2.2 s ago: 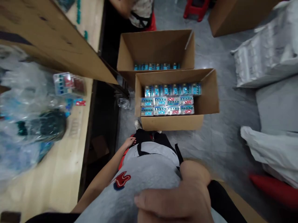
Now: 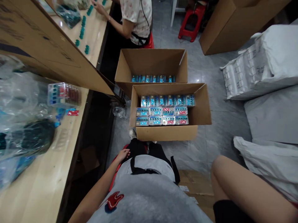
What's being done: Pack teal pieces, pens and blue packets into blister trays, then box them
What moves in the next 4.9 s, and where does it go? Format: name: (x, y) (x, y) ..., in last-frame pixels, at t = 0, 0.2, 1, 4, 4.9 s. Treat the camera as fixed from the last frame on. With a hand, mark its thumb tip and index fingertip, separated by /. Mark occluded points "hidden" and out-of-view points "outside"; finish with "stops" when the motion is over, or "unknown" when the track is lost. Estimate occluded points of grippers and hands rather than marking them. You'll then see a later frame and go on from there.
left hand: (130, 149)/(130, 150) (128, 150)/(128, 151) (157, 128)/(158, 127) (109, 146)/(110, 146) outside

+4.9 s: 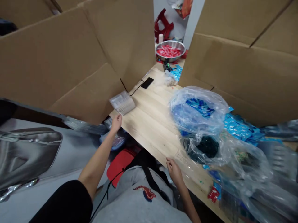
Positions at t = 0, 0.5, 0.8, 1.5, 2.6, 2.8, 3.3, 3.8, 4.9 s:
stack of clear blister trays: (122, 103) (134, 103) (145, 97) (150, 97) (149, 94) stops
clear blister tray: hidden hidden hidden hidden (158, 90) (158, 104) (172, 111) (167, 110) (133, 105)
left hand: (124, 117)/(122, 115) (130, 104)/(128, 103) (143, 99)/(143, 97) (144, 94)/(145, 91) (148, 83)/(149, 86) (150, 94)/(151, 95) (154, 114)/(153, 113) (152, 110)/(153, 112) (123, 103)/(123, 106)
right hand: (168, 163)/(165, 160) (143, 108)/(146, 105) (145, 102)/(152, 94) (156, 97)/(157, 97) (166, 91)/(167, 95) (175, 105)/(163, 107) (173, 120)/(173, 116) (170, 118)/(171, 117) (178, 120)/(175, 120)

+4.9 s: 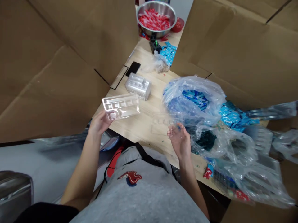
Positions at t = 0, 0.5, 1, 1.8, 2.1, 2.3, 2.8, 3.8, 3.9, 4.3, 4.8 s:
stack of clear blister trays: (138, 86) (138, 86) (138, 86) (138, 86) (138, 86) (138, 86) (138, 86) (153, 77) (155, 77) stops
clear blister tray: (122, 107) (121, 111) (120, 90) (126, 108) (130, 106) (132, 104) stops
clear blister tray: (168, 124) (143, 114) (141, 95) (144, 124) (143, 124) (143, 123) (136, 129) (128, 119) stops
left hand: (108, 108)/(109, 111) (114, 102)/(114, 103) (137, 106)/(142, 107) (120, 116)/(120, 114) (121, 113)/(121, 110) (125, 121)/(126, 119) (126, 127)/(130, 124) (141, 75)/(144, 75) (142, 74)/(145, 74) (146, 70)/(150, 70) (147, 72)/(147, 70)
right hand: (182, 127)/(178, 124) (144, 116)/(144, 114) (134, 115)/(142, 95) (148, 134)/(144, 134) (148, 128)/(151, 122) (146, 127)/(151, 122) (145, 128)/(151, 124) (158, 83)/(160, 77) (161, 84)/(163, 77) (161, 83)/(165, 78) (162, 84)/(163, 80)

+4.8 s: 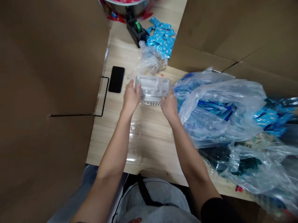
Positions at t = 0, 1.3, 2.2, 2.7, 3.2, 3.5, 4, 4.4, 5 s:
clear blister tray: hidden hidden hidden (161, 182) (119, 103) (127, 108) (153, 142) (159, 144) (159, 144)
small bunch of clear blister trays: hidden (163, 189) outside (190, 194) (173, 183) (165, 177) (177, 192) outside (211, 190)
left hand: (138, 87)/(138, 85) (160, 156)/(159, 150) outside/(182, 215) (144, 190)/(150, 188) (112, 109)/(112, 113) (118, 113)/(118, 114) (152, 149)/(151, 144) outside (146, 159)/(146, 156)
right hand: (165, 99)/(165, 91) (175, 177)/(171, 152) outside/(179, 195) (189, 205)/(193, 182) (172, 192)/(175, 172) (164, 187)/(167, 165) (172, 202)/(176, 173) outside/(179, 193) (217, 208)/(219, 182)

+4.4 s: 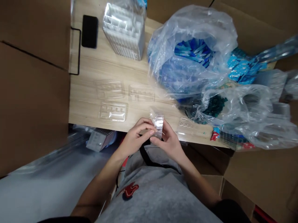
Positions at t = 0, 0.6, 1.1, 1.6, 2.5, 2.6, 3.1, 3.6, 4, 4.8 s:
clear blister tray: hidden (143, 117) (144, 112) (146, 111) (145, 120) stops
small bunch of clear blister trays: (157, 126) (184, 112) (119, 47) (104, 32) (96, 40) stops
bunch of blue and teal pens: hidden hidden hidden hidden hidden hidden hidden hidden (202, 56) (188, 162)
left hand: (155, 132)/(157, 133) (130, 111)/(131, 111) (141, 105)/(137, 96) (138, 103)/(135, 96) (130, 100)/(124, 91) (146, 93)/(145, 84) unknown
right hand: (149, 139)/(154, 118) (186, 122)/(190, 106) (92, 57)/(96, 19) (94, 48)/(93, 33) (146, 119)/(146, 112) (154, 122)/(153, 117) (201, 147)/(197, 143) (200, 147)/(195, 143) (201, 141)/(196, 138) (190, 144)/(176, 133)

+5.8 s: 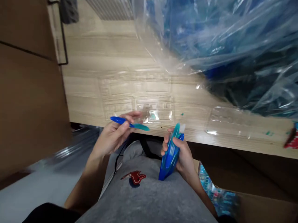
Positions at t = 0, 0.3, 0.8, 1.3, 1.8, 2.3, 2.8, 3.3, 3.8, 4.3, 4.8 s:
bunch of blue and teal pens: (171, 152) (162, 162) (163, 153) (164, 142) (170, 143) (167, 134) (167, 125) (156, 130) (147, 129) (140, 134) (158, 134)
blue and teal pen: (129, 123) (141, 108) (150, 102) (155, 106) stops
blue and teal pen: hidden hidden hidden hidden (161, 109) (145, 59) (152, 71) stops
blue and teal pen: hidden hidden hidden hidden hidden hidden hidden (110, 83) (111, 68) (108, 71) (108, 71)
blue and teal pen: hidden hidden hidden hidden hidden hidden hidden hidden hidden (135, 125) (116, 98)
left hand: (131, 122)/(134, 122) (138, 110)/(131, 101) (148, 104)/(150, 103) (144, 116)/(150, 117) (148, 107)/(154, 104) (142, 60)/(144, 59) (143, 96)/(148, 96) (103, 86)/(109, 80) (111, 73)/(108, 62) (131, 130)/(136, 123) (118, 107)/(117, 96)
right hand: (172, 136)/(170, 130) (162, 151)/(160, 138) (162, 142)/(161, 130) (165, 133)/(166, 130) (174, 128)/(173, 127) (167, 122)/(170, 121) (169, 111)/(173, 110) (153, 116)/(158, 114) (145, 118)/(148, 112) (134, 123)/(137, 111) (158, 120)/(161, 116)

